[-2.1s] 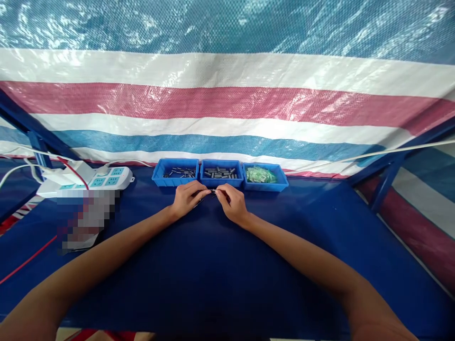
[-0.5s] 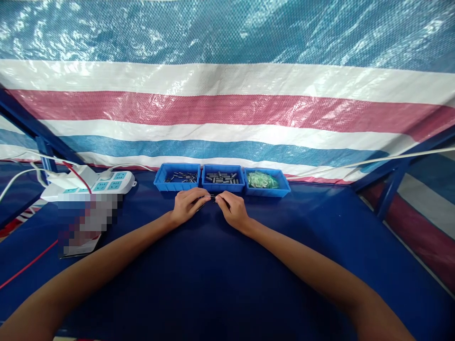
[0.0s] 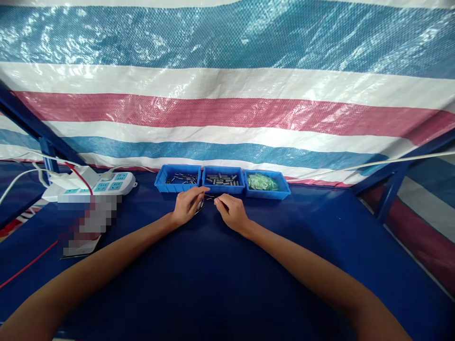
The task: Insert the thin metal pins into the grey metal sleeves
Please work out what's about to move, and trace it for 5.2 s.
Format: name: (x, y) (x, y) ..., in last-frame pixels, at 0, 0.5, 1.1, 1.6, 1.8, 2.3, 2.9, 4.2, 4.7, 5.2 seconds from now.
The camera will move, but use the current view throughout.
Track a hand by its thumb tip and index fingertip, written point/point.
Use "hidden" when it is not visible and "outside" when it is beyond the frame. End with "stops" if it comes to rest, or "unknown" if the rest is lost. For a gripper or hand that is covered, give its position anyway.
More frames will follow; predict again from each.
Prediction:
left hand: (202, 195)/(209, 190) (208, 200)/(210, 193) (208, 197)/(207, 192) (207, 196)/(210, 193) (208, 197)/(211, 194) (185, 166)/(192, 163) (194, 208)/(199, 200) (206, 198)/(214, 189) (210, 199)/(213, 193) (211, 199)/(213, 195)
right hand: (217, 200)/(215, 207) (214, 203)/(212, 202) (217, 202)/(217, 209) (217, 202)/(215, 207) (214, 203)/(215, 210) (215, 201)/(213, 205) (214, 203)/(209, 202) (217, 200)/(216, 198) (220, 198)/(215, 192) (219, 198)/(214, 196)

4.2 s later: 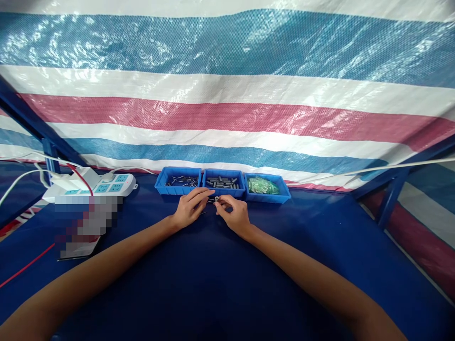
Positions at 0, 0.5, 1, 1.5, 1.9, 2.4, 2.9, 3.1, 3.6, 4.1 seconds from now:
left hand: (206, 200)/(214, 192) (210, 202)/(214, 195) (211, 202)/(213, 197) (211, 204)/(214, 196) (211, 205)/(214, 196) (209, 202)/(213, 195) (207, 201)/(214, 194) (205, 199)/(214, 192) (210, 204)/(214, 196) (210, 202)/(207, 207)

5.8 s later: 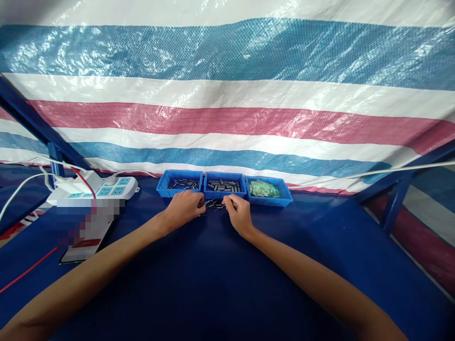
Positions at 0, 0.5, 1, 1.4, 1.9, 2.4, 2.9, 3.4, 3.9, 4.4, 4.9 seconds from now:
grey metal sleeve: hidden hidden hidden hidden hidden (208, 200) (209, 199) (214, 204) (217, 202) hidden hidden
left hand: (204, 204)/(199, 206) (209, 198)/(209, 197) (213, 201)/(214, 205) (214, 205)/(217, 200) (214, 205)/(216, 200) (210, 203)/(213, 199) (208, 200)/(215, 196) (207, 205)/(214, 199) (212, 206)/(217, 197) (211, 205)/(211, 199) (204, 201)/(214, 196)
right hand: (226, 197)/(223, 206) (221, 201)/(217, 199) (218, 204)/(216, 204) (220, 204)/(217, 210) (219, 204)/(218, 212) (222, 201)/(220, 210) (222, 201)/(219, 210) (217, 208)/(213, 202) (221, 202)/(220, 209) (224, 201)/(224, 214) (224, 201)/(221, 212)

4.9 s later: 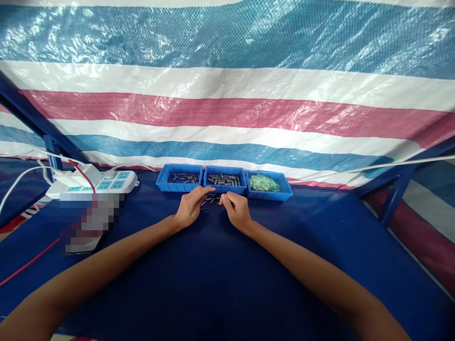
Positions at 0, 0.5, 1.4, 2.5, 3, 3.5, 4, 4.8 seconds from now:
grey metal sleeve: hidden hidden hidden hidden (211, 192) (212, 195) (215, 196) (222, 193)
left hand: (203, 194)/(213, 189) (205, 199)/(211, 196) (211, 198)/(211, 194) (214, 201)/(214, 195) (209, 196)/(215, 190) (212, 199)/(213, 191) (211, 198)/(209, 200) (209, 193)/(211, 188)
right hand: (224, 194)/(221, 205) (215, 203)/(212, 198) (221, 196)/(221, 207) (221, 196)/(219, 204) (224, 194)/(222, 204) (218, 199)/(215, 201) (217, 200)/(215, 197) (229, 192)/(230, 205)

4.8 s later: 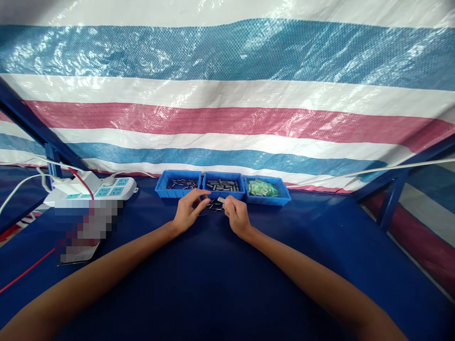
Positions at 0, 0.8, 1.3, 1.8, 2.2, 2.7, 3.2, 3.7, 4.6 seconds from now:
left hand: (208, 200)/(210, 194) (209, 205)/(212, 199) (208, 204)/(212, 201) (208, 206)/(212, 202) (206, 206)/(213, 201) (206, 206)/(207, 202) (213, 209)/(215, 199) (213, 208)/(212, 203) (209, 206)/(213, 201)
right hand: (227, 199)/(229, 211) (220, 204)/(226, 217) (220, 204)/(226, 216) (220, 205)/(225, 217) (220, 205)/(225, 217) (212, 211)/(211, 207) (219, 206)/(221, 217) stops

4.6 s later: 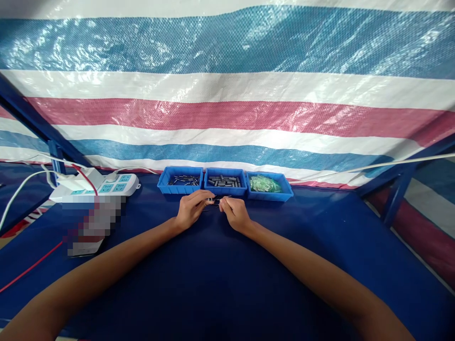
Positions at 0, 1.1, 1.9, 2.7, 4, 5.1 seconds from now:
right hand: (222, 201)/(222, 213) (220, 202)/(216, 202) (221, 200)/(223, 213) (219, 202)/(215, 195) (222, 201)/(219, 195) (230, 181)/(225, 180)

